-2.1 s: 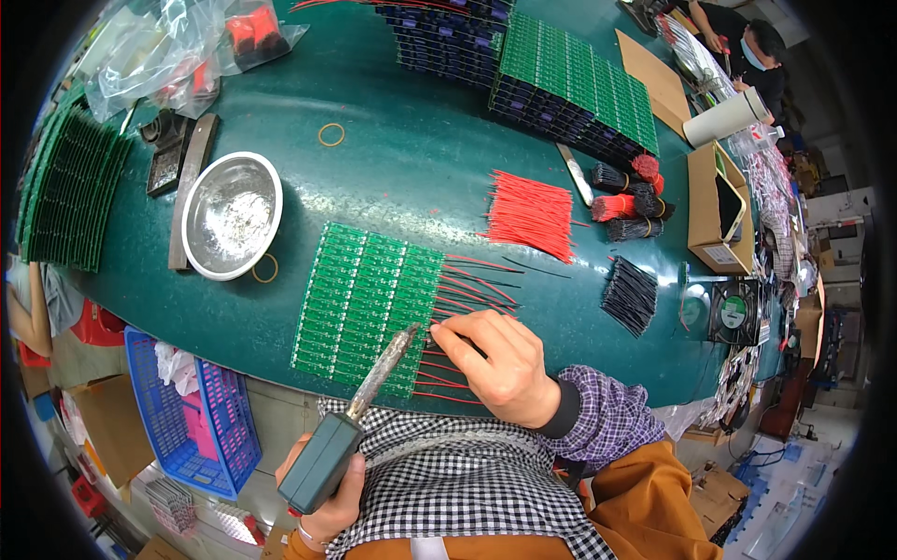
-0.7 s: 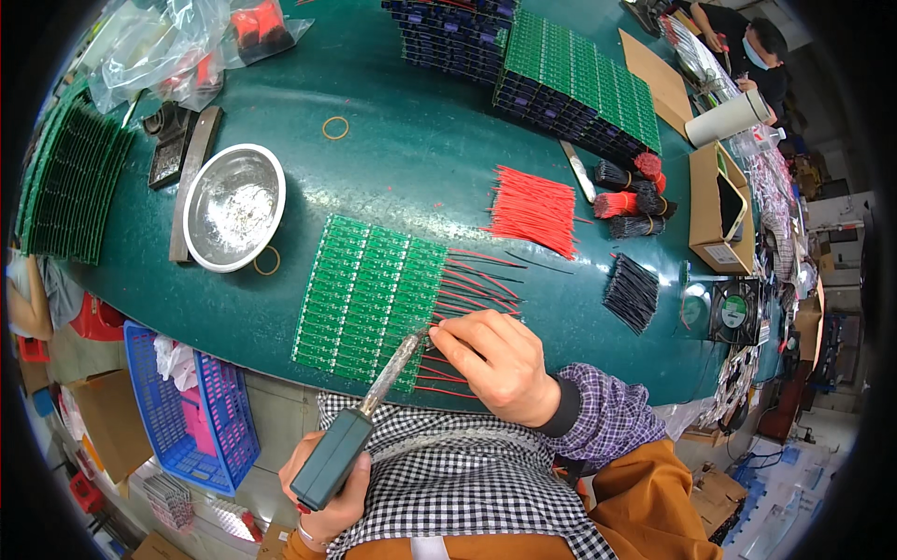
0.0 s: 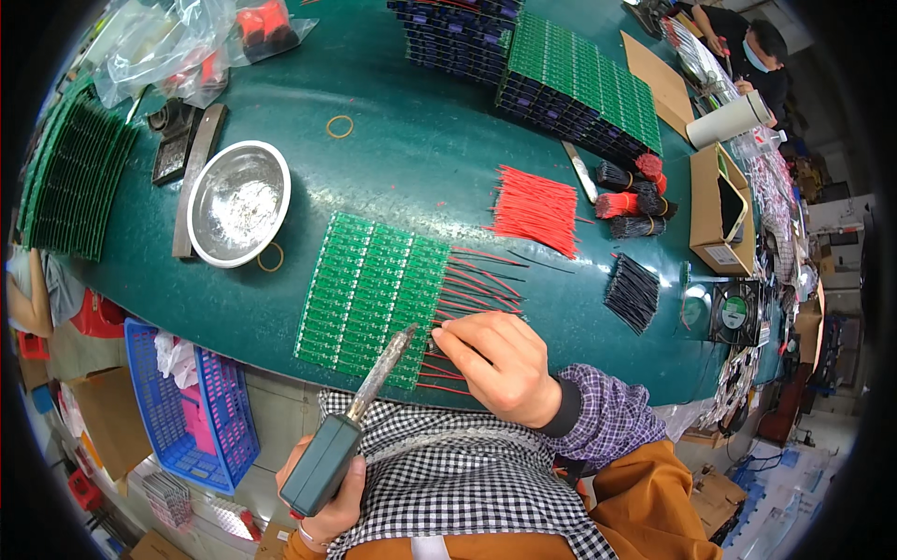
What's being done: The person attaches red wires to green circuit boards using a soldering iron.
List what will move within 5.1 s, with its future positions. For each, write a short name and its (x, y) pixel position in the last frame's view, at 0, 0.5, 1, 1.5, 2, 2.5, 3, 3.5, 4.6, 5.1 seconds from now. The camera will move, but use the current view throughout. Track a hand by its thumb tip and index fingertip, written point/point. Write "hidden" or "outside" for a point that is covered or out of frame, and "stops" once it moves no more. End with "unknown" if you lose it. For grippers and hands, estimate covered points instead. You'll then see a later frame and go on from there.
soldering iron with dark green handle: (341, 431) (349, 432) (347, 432) (349, 431) (336, 441) (349, 434) (344, 435) (146, 411) (343, 428) (349, 428)
left hand: (356, 463)/(342, 450) (358, 467)/(345, 452) (360, 467)/(344, 452) (360, 466)/(344, 453) (355, 469)/(339, 455) (361, 467)/(346, 452) (359, 466)/(343, 451) (195, 419)/(169, 386) (356, 468)/(335, 450) (359, 467)/(344, 453)

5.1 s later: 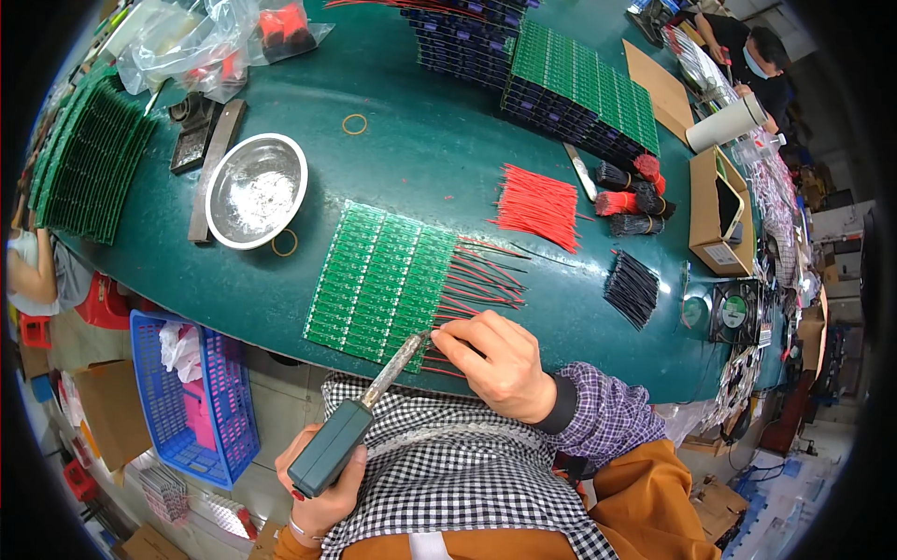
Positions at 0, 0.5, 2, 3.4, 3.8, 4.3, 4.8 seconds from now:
soldering iron with dark green handle: (352, 416) (337, 419) (362, 359) (387, 337) (373, 353) (348, 381) (305, 367)
small bunch of black wires: (435, 336) (434, 331) (531, 249) (551, 259) (600, 276) hidden hidden
single black wire: (542, 258) (542, 258) (542, 258) (547, 277) hidden hidden hidden
left hand: (360, 455)/(346, 441) (354, 455)/(339, 439) (366, 400)/(371, 381) (387, 387)/(391, 365) (391, 406)/(388, 380) (370, 419)/(345, 389) (338, 397)/(323, 371)
right hand: (452, 353)/(441, 333) (453, 349)/(441, 331) (535, 260)/(531, 250) (548, 269)/(544, 251) (603, 288)/(596, 273) (589, 315)/(593, 318) (562, 302)/(567, 298)

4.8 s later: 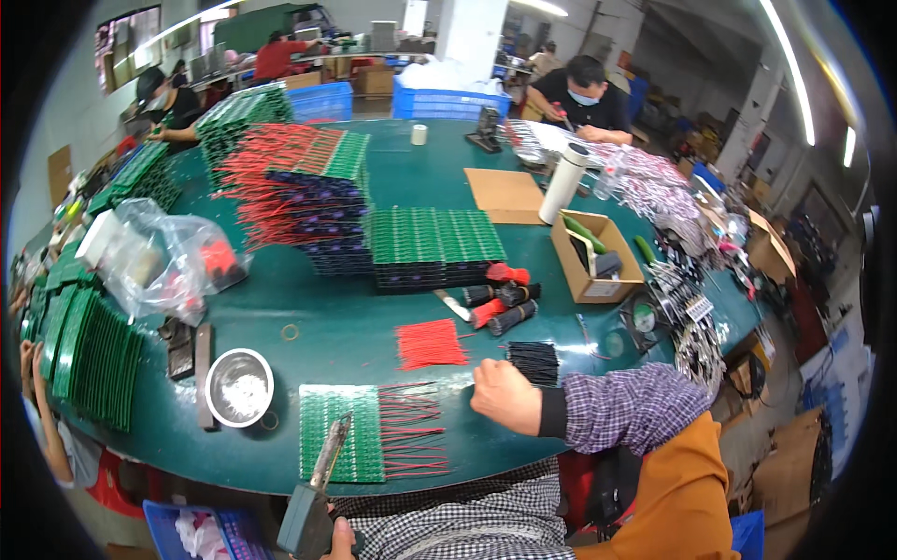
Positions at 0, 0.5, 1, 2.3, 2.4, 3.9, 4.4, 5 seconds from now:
soldering iron with dark green handle: (310, 500) (296, 492) (293, 501) (348, 546) (348, 546) (353, 546) (357, 544) (349, 549)
left hand: (341, 517)/(324, 500) (329, 514)/(319, 498) (324, 529)/(288, 497) outside/(352, 559) outside outside outside/(359, 559) outside
right hand: (492, 400)/(495, 395) (490, 395)/(493, 388) (477, 394)/(474, 388) (418, 468)/(398, 454) stops

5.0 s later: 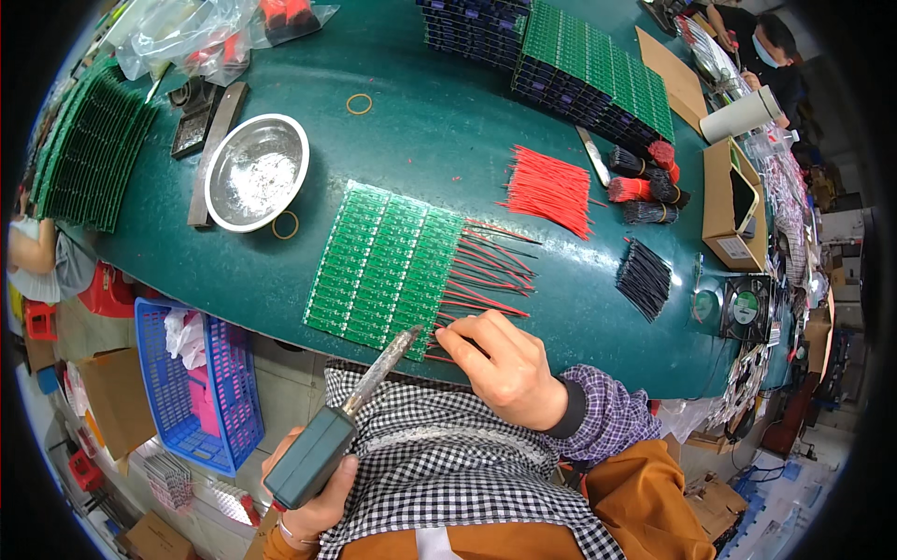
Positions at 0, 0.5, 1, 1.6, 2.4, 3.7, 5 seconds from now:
small bunch of black wires: (437, 332) (436, 343) (433, 342) (433, 345) (432, 349) (435, 348) (430, 356)

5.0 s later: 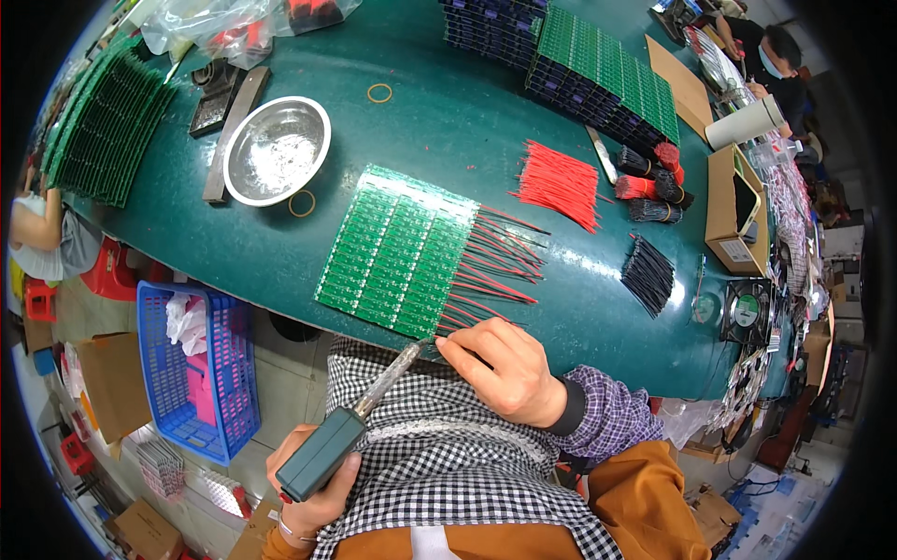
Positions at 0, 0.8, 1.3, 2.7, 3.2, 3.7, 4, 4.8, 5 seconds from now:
soldering iron with dark green handle: (345, 423) (320, 422) (289, 407) (287, 330) (318, 297) (315, 301) (309, 306) (302, 314) (300, 318)
small bunch of red wires: hidden hidden hidden (542, 169) (544, 176) (546, 178) (546, 172) (514, 161) (507, 165)
left hand: (354, 458)/(339, 438) (336, 457)/(320, 441) (310, 429)/(298, 412) (319, 369)/(304, 348) (344, 336)/(324, 314) (344, 336)/(322, 310) (332, 335)/(322, 320) (319, 350)/(295, 315) (316, 352)/(290, 319)
right hand: (459, 365)/(444, 339) (458, 360)/(446, 339) (576, 293)/(579, 282) (543, 171)/(543, 159) (547, 181)/(545, 171) (552, 184)/(549, 176) (553, 176)/(552, 168) (540, 175)/(531, 160) (515, 184)/(512, 173)

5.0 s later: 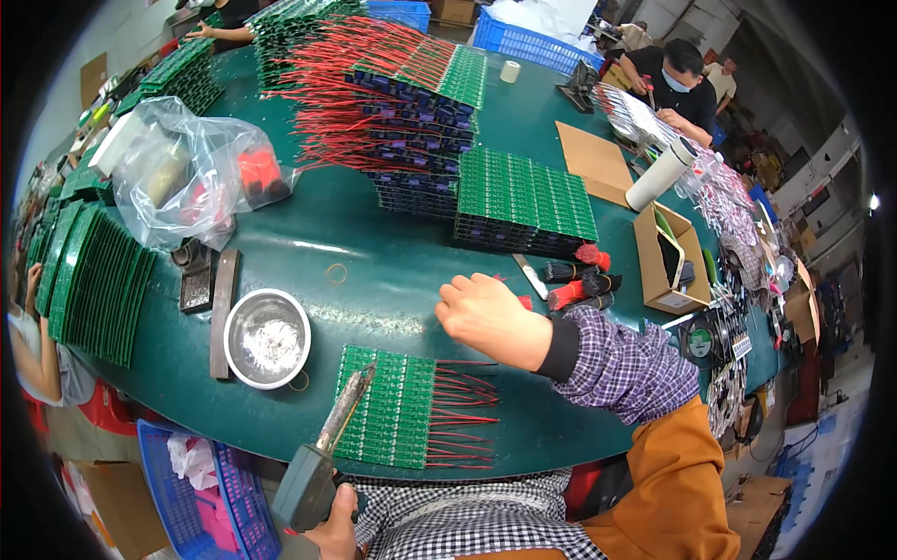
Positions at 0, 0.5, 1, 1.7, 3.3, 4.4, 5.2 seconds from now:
soldering iron with dark green handle: (314, 462) (298, 470) (300, 461) (340, 441) (350, 433) (214, 487) (324, 461)
small bunch of red wires: (452, 313) (439, 326) (426, 339) (409, 366) stops
left hand: (334, 486)/(306, 464) (329, 495)/(297, 470) (330, 489)/(297, 459) (359, 475)/(338, 463) (363, 467)/(344, 456) (254, 496)/(226, 474) (342, 494)/(312, 468)
right hand: (462, 324)/(457, 317) (449, 333)/(451, 329) (443, 350)/(436, 342) (435, 381)/(416, 359) stops

